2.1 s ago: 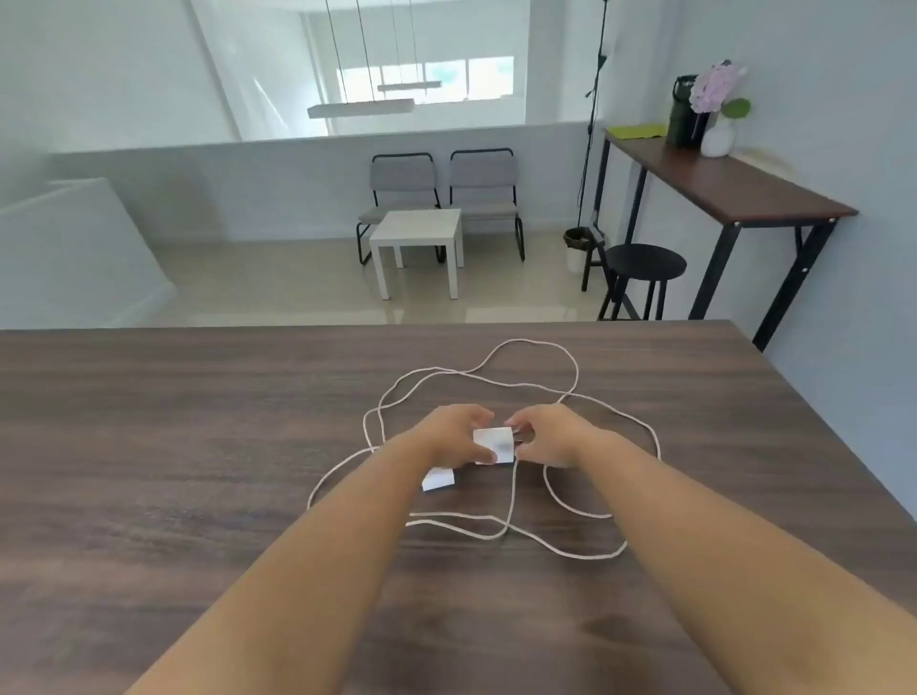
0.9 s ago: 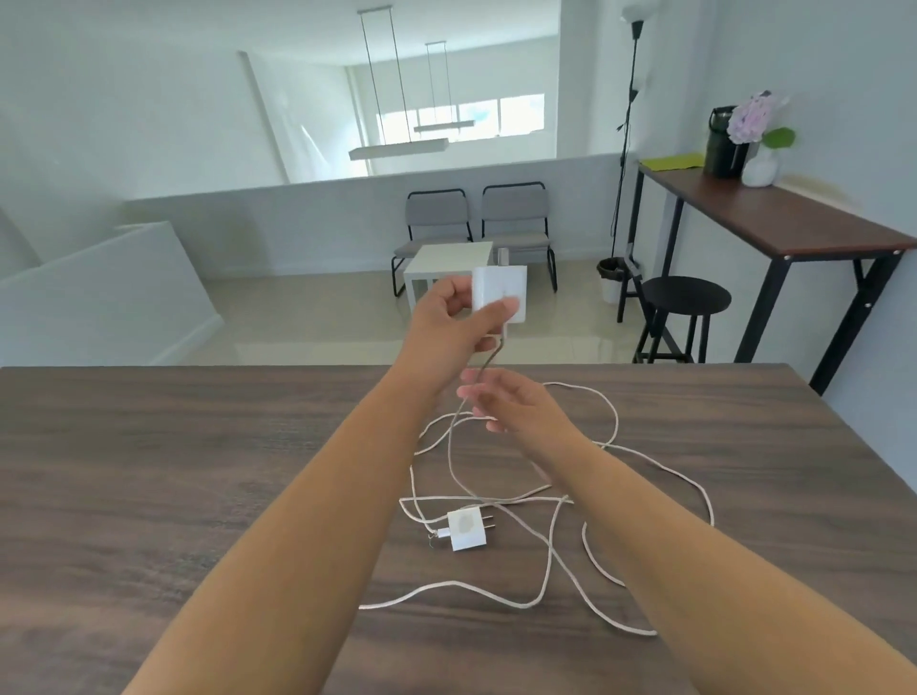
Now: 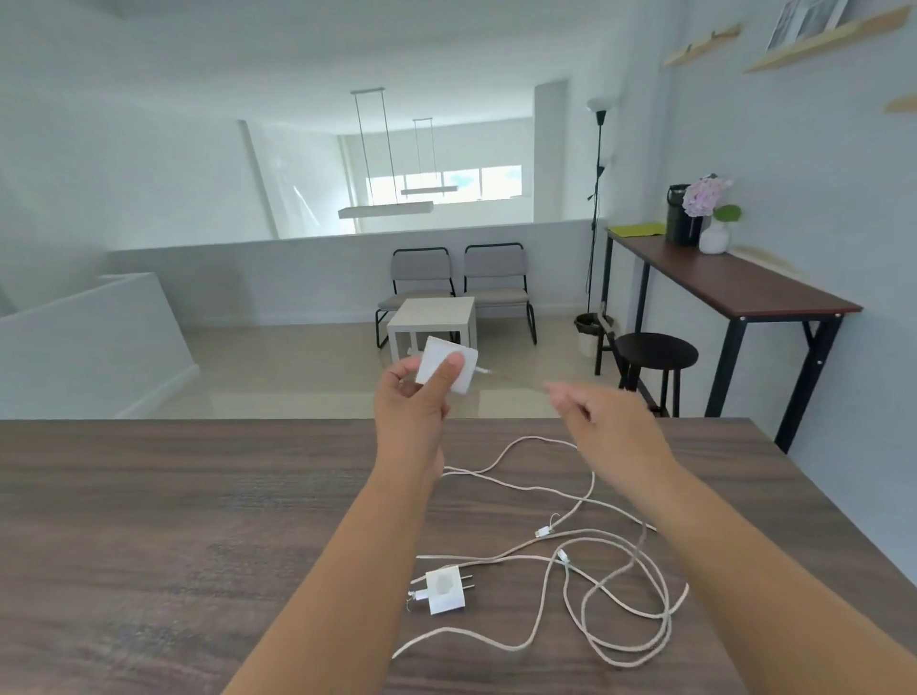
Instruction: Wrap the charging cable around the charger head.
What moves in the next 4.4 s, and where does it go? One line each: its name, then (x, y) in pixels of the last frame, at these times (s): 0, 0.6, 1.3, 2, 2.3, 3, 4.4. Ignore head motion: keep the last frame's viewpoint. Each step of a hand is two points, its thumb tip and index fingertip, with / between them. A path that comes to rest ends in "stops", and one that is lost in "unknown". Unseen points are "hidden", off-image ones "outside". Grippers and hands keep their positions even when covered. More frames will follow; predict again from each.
white charger with grey cable: (447, 365) (530, 452) (545, 451) (519, 439) (513, 432) (519, 433) (557, 472)
left hand: (455, 360)/(425, 362) (540, 467)/(532, 406) (554, 464)/(538, 419) (528, 425)/(500, 425) (506, 413)/(495, 401) (500, 423)/(512, 405) (556, 486)/(544, 444)
right hand: (554, 392)/(540, 384) (567, 442)/(575, 448) (577, 422)/(562, 434) (555, 450)/(544, 426) (567, 464)/(545, 453) (596, 480)/(572, 479) (576, 480)/(575, 492)

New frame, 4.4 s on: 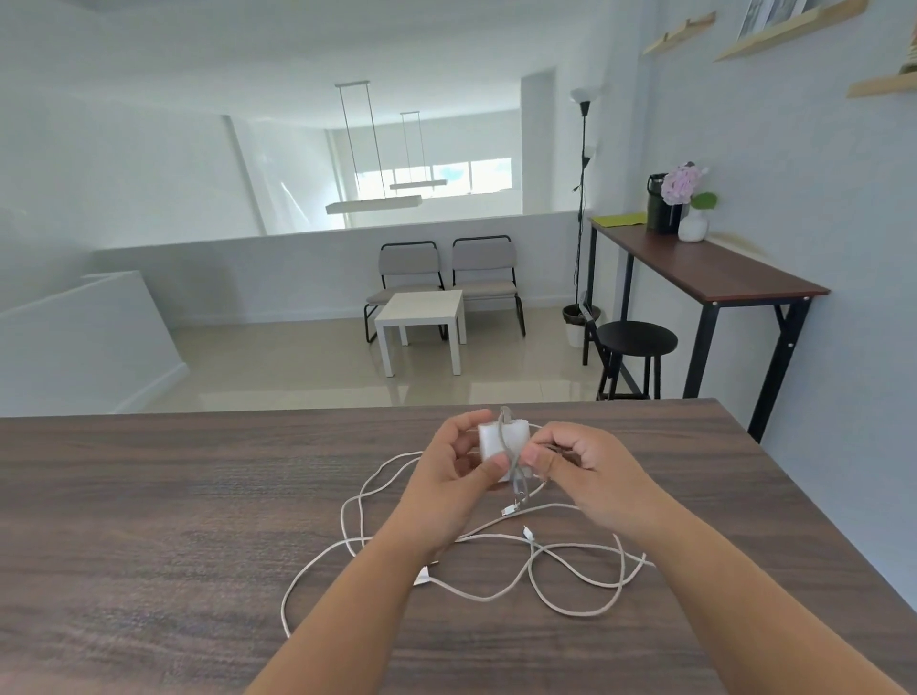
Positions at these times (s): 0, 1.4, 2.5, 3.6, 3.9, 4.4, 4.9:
white charger with grey cable: (504, 446) (522, 454) (495, 444) (508, 425) (505, 420) (501, 435) (500, 437)
left hand: (504, 459)/(495, 420) (518, 471)/(513, 421) (500, 459)/(493, 415) (501, 440)/(491, 399) (485, 421)/(488, 394) (504, 436)/(489, 419) (499, 427)/(491, 393)
right hand: (520, 451)/(519, 463) (552, 425)/(541, 432) (536, 428)/(538, 437) (547, 421)/(529, 443) (542, 421)/(519, 404) (563, 408)/(549, 410) (544, 444)/(525, 423)

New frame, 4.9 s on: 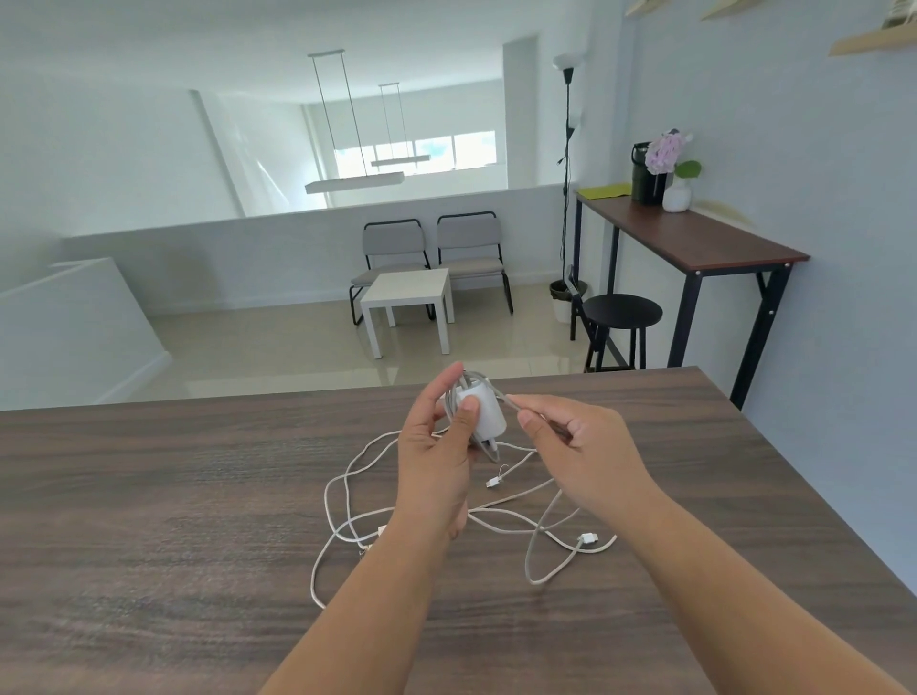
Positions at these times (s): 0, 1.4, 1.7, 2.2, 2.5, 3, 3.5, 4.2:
white charger with grey cable: (479, 410) (496, 396) (486, 412) (507, 430) (440, 357) (466, 411) (480, 406) (455, 395)
left hand: (478, 400)/(468, 366) (510, 411)/(489, 368) (492, 427)/(492, 380) (496, 442)/(508, 395) (440, 373)/(423, 340) (460, 422)/(461, 372) (462, 418)/(466, 377) (453, 403)/(442, 361)
right hand: (523, 415)/(503, 395) (509, 444)/(493, 441) (512, 453)/(513, 465) (505, 380)/(504, 396) (474, 436)/(451, 430) (503, 360)/(493, 382) (488, 361)/(490, 386) (476, 420)/(481, 436)

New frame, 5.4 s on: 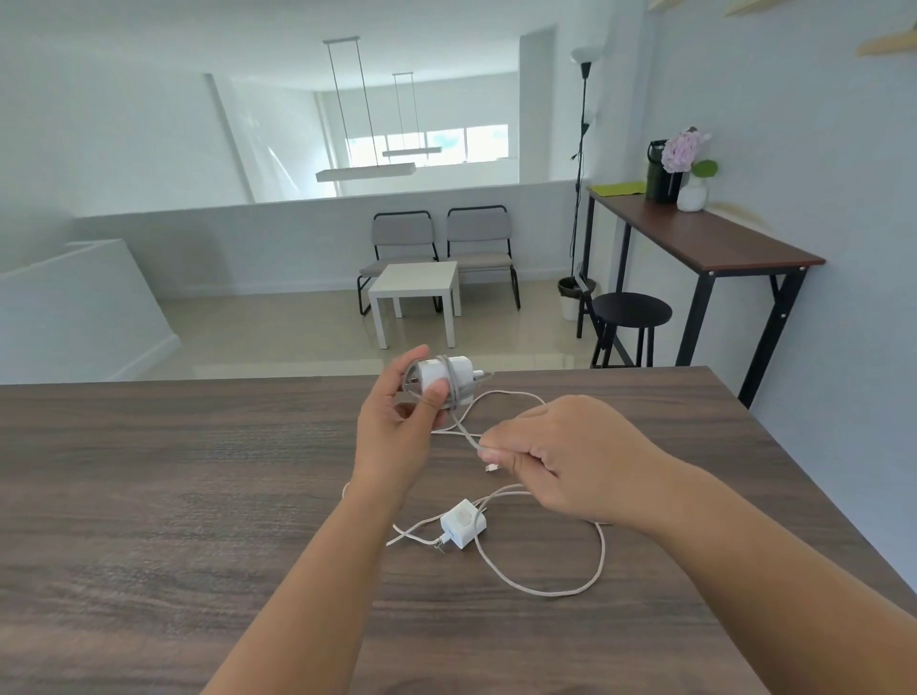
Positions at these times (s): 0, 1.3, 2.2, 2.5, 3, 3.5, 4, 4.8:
white charger with grey cable: (446, 381) (448, 339) (466, 378) (428, 361) (404, 363) (438, 378) (486, 409) (505, 414)
left hand: (441, 382)/(431, 352) (447, 345)/(429, 307) (462, 375)/(458, 337) (410, 360)/(418, 344) (381, 362)/(396, 357) (423, 372)/(420, 345) (482, 405)/(473, 369) (491, 422)/(496, 375)
right hand: (490, 446)/(496, 469) (474, 412)/(463, 432) (500, 386)/(502, 399) (498, 398)/(496, 416) (500, 417)/(498, 437) (487, 405)/(488, 425) (485, 370)/(492, 377) (514, 383)/(520, 395)

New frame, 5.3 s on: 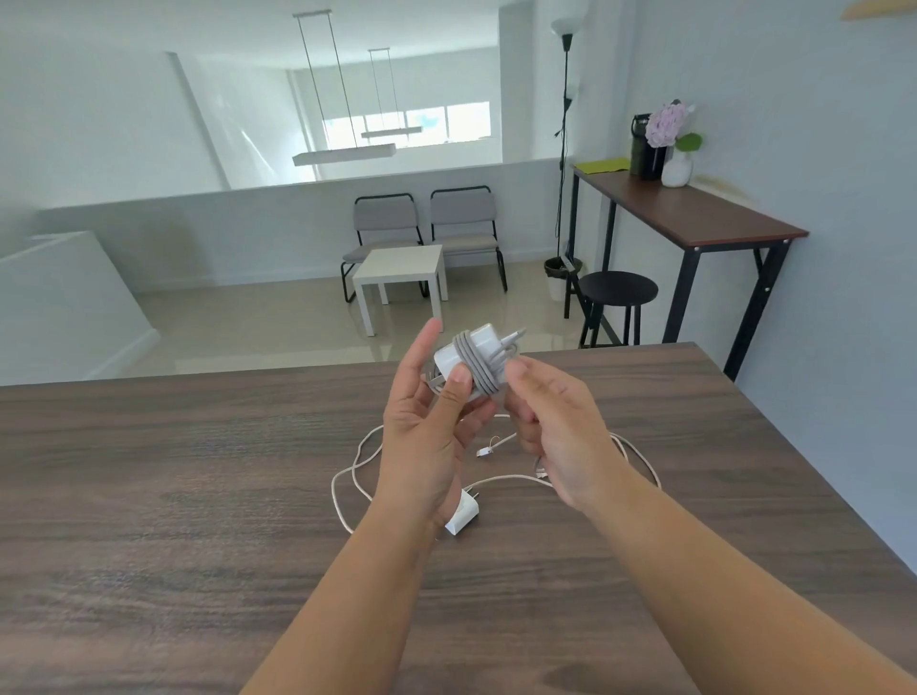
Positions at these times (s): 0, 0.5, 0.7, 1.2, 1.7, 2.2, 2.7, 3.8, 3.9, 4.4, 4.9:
white charger with grey cable: (471, 360) (480, 350) (481, 355) (451, 373) (500, 392) (500, 398) (504, 412) (513, 401) (495, 392) (493, 410) (514, 438)
left hand: (475, 375)/(450, 320) (482, 381)/(455, 316) (485, 381)/(461, 318) (461, 386)/(442, 356) (507, 419)/(498, 367) (500, 422)/(498, 363) (509, 431)/(502, 378) (526, 431)/(512, 376) (503, 418)/(492, 365) (504, 433)/(498, 383) (513, 467)/(513, 395)
right hand: (503, 371)/(477, 377) (494, 372)/(471, 363) (497, 375)/(475, 374) (504, 412)/(490, 413) (502, 357)/(519, 370) (505, 351)/(538, 368) (503, 372)/(510, 404) (516, 400)/(518, 413) (523, 411)/(510, 417) (513, 422)/(510, 429) (515, 406)/(529, 411)

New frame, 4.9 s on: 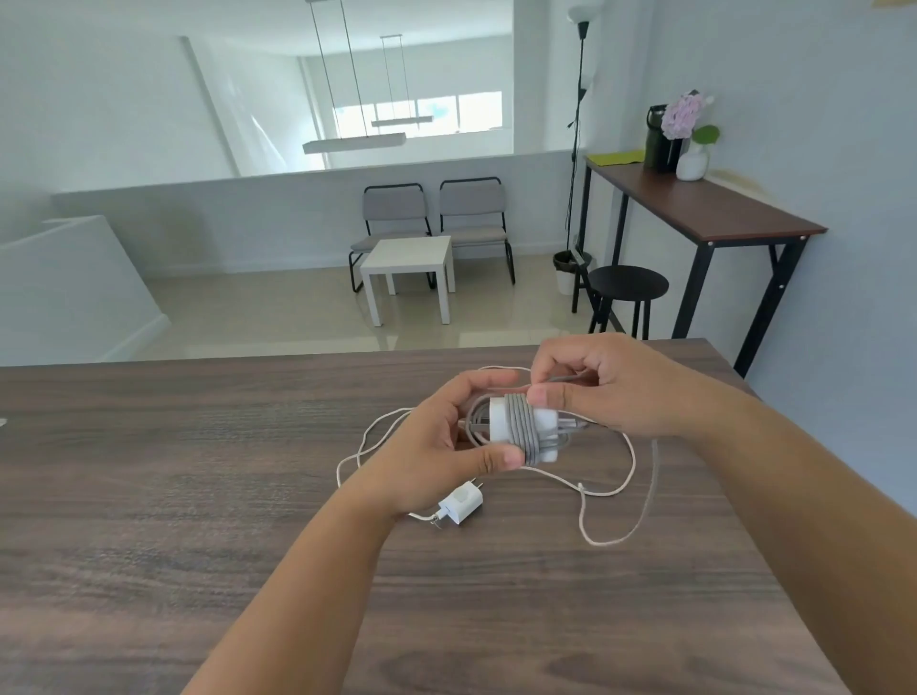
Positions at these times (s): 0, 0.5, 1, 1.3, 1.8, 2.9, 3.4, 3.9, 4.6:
white charger with grey cable: (521, 428) (542, 441) (522, 375) (503, 376) (516, 423) (488, 372) (511, 418) (510, 429) (512, 411)
left hand: (520, 458)/(521, 385) (527, 466)/(535, 395) (516, 394)/(506, 353) (505, 394)/(483, 352) (515, 440)/(512, 387) (483, 380)/(470, 352) (514, 433)/(511, 376) (506, 435)/(513, 391) (536, 432)/(517, 375)
right hand: (524, 396)/(537, 401) (552, 424)/(561, 417) (546, 409)/(533, 400) (539, 412)/(532, 419) (535, 399)/(548, 403) (522, 402)/(526, 424) (536, 400)/(556, 413) (534, 384)/(536, 402) (537, 391)/(539, 393)

